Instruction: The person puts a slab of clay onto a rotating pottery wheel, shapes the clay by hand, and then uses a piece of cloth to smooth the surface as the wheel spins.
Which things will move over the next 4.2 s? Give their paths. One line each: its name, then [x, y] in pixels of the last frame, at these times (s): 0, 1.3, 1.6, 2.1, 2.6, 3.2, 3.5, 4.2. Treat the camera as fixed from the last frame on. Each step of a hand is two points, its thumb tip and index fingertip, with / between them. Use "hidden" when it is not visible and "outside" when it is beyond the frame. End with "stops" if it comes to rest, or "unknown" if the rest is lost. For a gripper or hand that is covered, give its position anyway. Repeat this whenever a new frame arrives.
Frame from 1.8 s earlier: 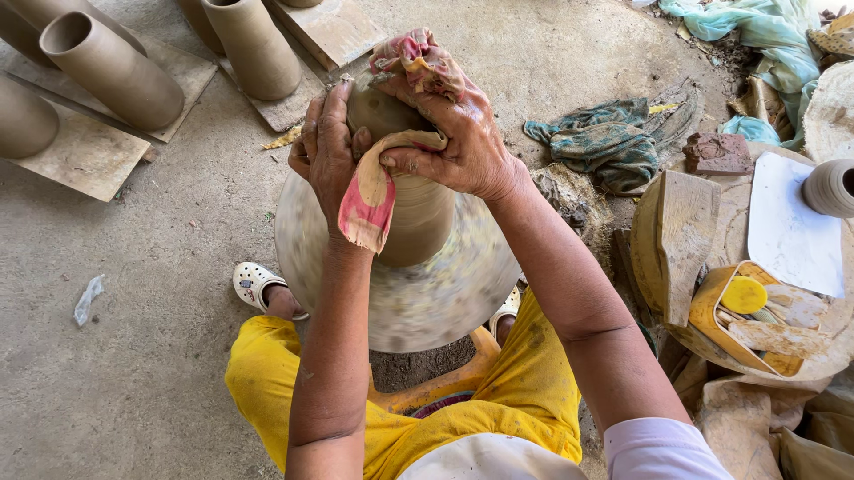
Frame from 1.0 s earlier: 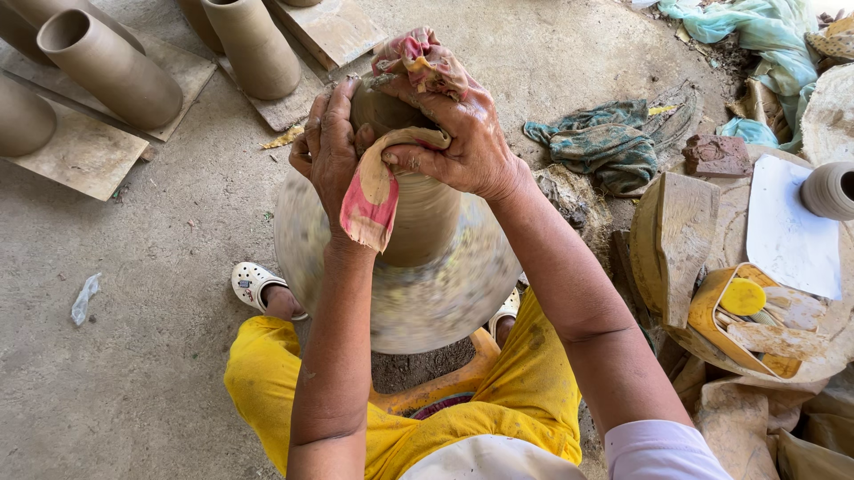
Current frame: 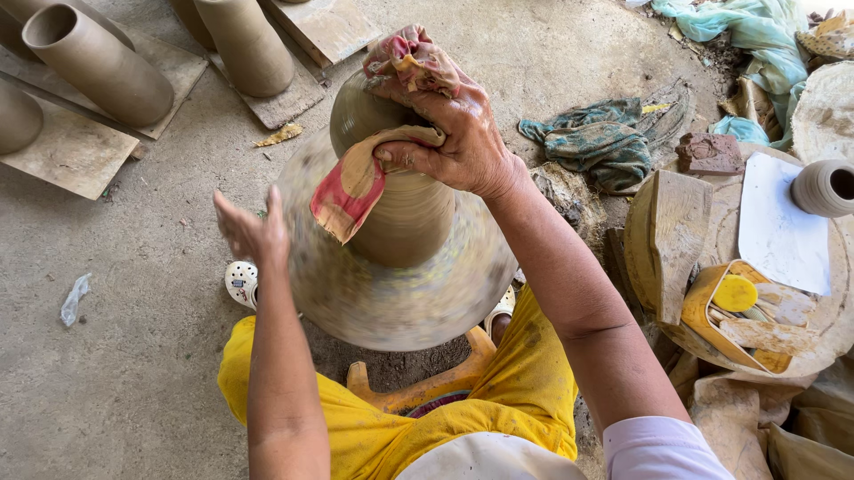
pink clay-stained cloth: [366, 160] [366, 163] [366, 145] [366, 136] [368, 134] [369, 127] [367, 118] [359, 102]
left hand: [277, 192]/[211, 197] [463, 359]/[455, 345] [462, 360]/[454, 346] [461, 359]/[452, 345] [361, 286]/[361, 285] [462, 362]/[457, 352] [458, 359]/[455, 353] [455, 359]/[448, 350]
right hand: [379, 156]/[381, 83] [383, 159]/[390, 91] [385, 144]/[387, 92] [392, 133]/[390, 94] [394, 133]/[391, 95] [395, 128]/[393, 96] [393, 122]/[395, 86] [387, 106]/[391, 73]

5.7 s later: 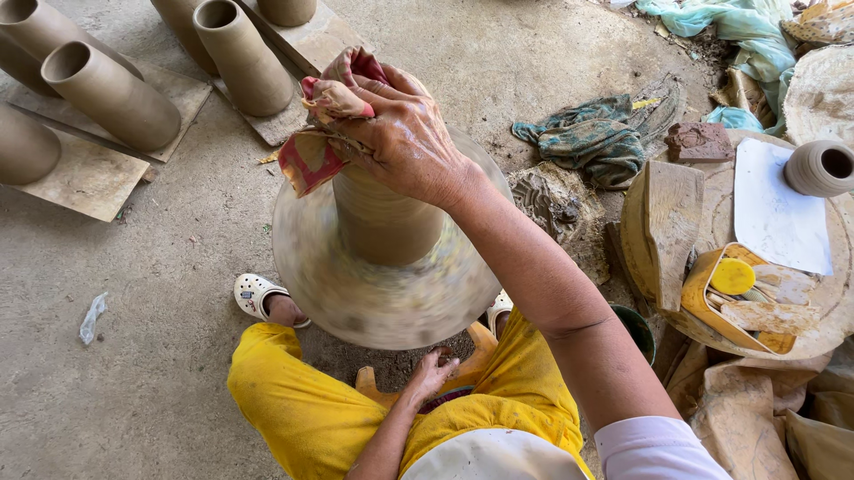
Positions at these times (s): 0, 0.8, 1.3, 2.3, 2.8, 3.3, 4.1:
pink clay-stained cloth: [327, 127] [381, 172] [371, 155] [366, 137] [366, 137] [360, 113] [363, 91]
tall wet clay column: [387, 200] [382, 163] [384, 182] [382, 179] [386, 180] [387, 174] [384, 168]
left hand: [458, 361]/[450, 351] [457, 361]/[450, 351] [458, 360]/[451, 351] [388, 317]/[399, 325] [468, 359]/[465, 351] [462, 357]/[456, 348] [462, 357]/[456, 348]
right hand: [340, 152]/[319, 122] [392, 163]/[418, 71] [383, 145]/[409, 66] [385, 127]/[416, 60] [384, 127]/[415, 63] [388, 112]/[413, 63] [391, 101]/[414, 59]

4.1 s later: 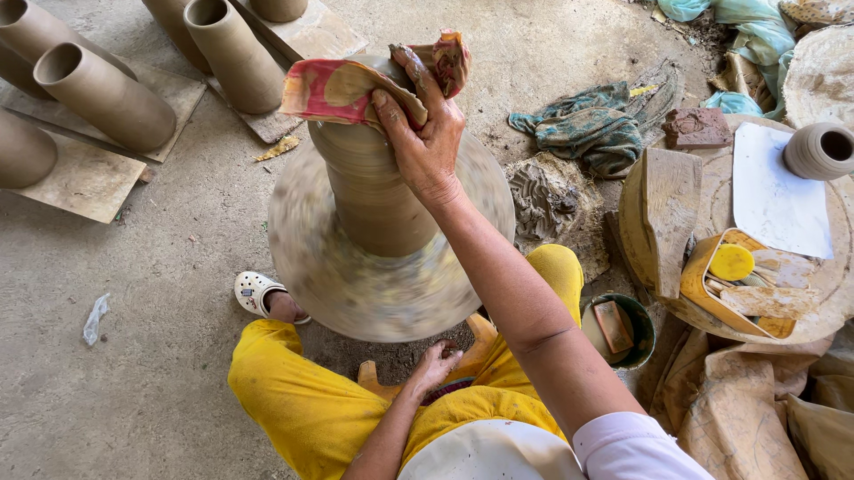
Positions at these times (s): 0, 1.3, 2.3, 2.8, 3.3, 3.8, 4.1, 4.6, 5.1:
pink clay-stained cloth: [350, 87] [350, 76] [334, 51] [418, 59] [423, 62] [418, 61] [418, 54] [436, 56] [444, 60]
right hand: [378, 96]/[399, 53] [373, 84]/[387, 45] [347, 38]/[344, 32] [438, 79]/[428, 69] [439, 87]/[431, 74] [432, 80]/[424, 66] [432, 73]/[424, 59] [440, 66]/[427, 55] [448, 63]/[434, 54]

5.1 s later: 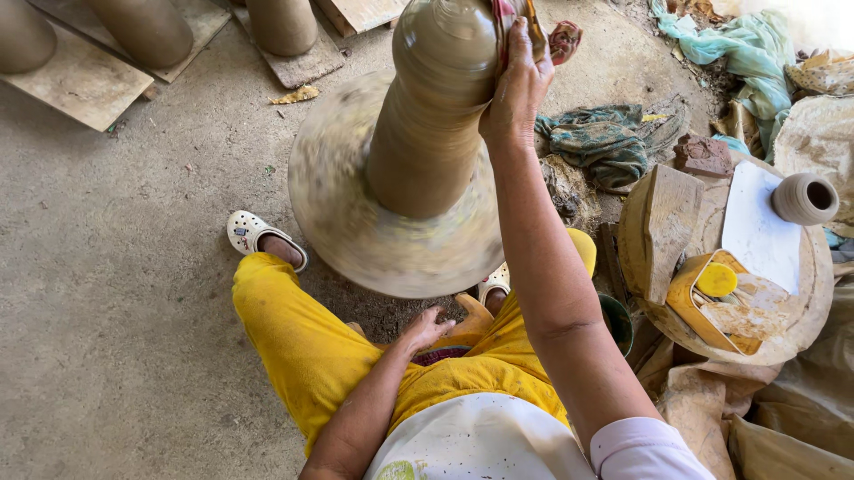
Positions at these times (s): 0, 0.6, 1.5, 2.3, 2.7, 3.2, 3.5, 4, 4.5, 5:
pink clay-stained cloth: [520, 24] [523, 32] [712, 89] [803, 303] [615, 353] [594, 354] [624, 343] [647, 341] stops
round pottery wheel: [404, 236] [404, 236] [404, 236] [404, 236] [404, 236] [388, 223] [370, 222] [364, 219] [357, 230] [348, 245]
tall wet clay column: [431, 107] [430, 105] [438, 141] stops
wooden paddle: [673, 223] [673, 223] [673, 223] [673, 223] [673, 223] [673, 223] [673, 223] [661, 225] [657, 217] [745, 306]
left hand: [455, 323]/[441, 308] [454, 323]/[442, 309] [446, 325]/[434, 310] [430, 334]/[423, 318] [430, 337]/[422, 321] [300, 254]/[276, 243] [280, 240]/[255, 237] [313, 289]/[284, 301] [336, 297]/[307, 303] [300, 289]/[267, 298]
right hand: [524, 27]/[512, 17] [528, 34]/[524, 13] [682, 89]/[703, 97] [717, 272]/[746, 258] [640, 368]/[637, 371] [604, 377]/[606, 376] [613, 342]/[618, 334] [614, 298]/[631, 260] [623, 272]/[639, 245] [667, 360]/[703, 339]

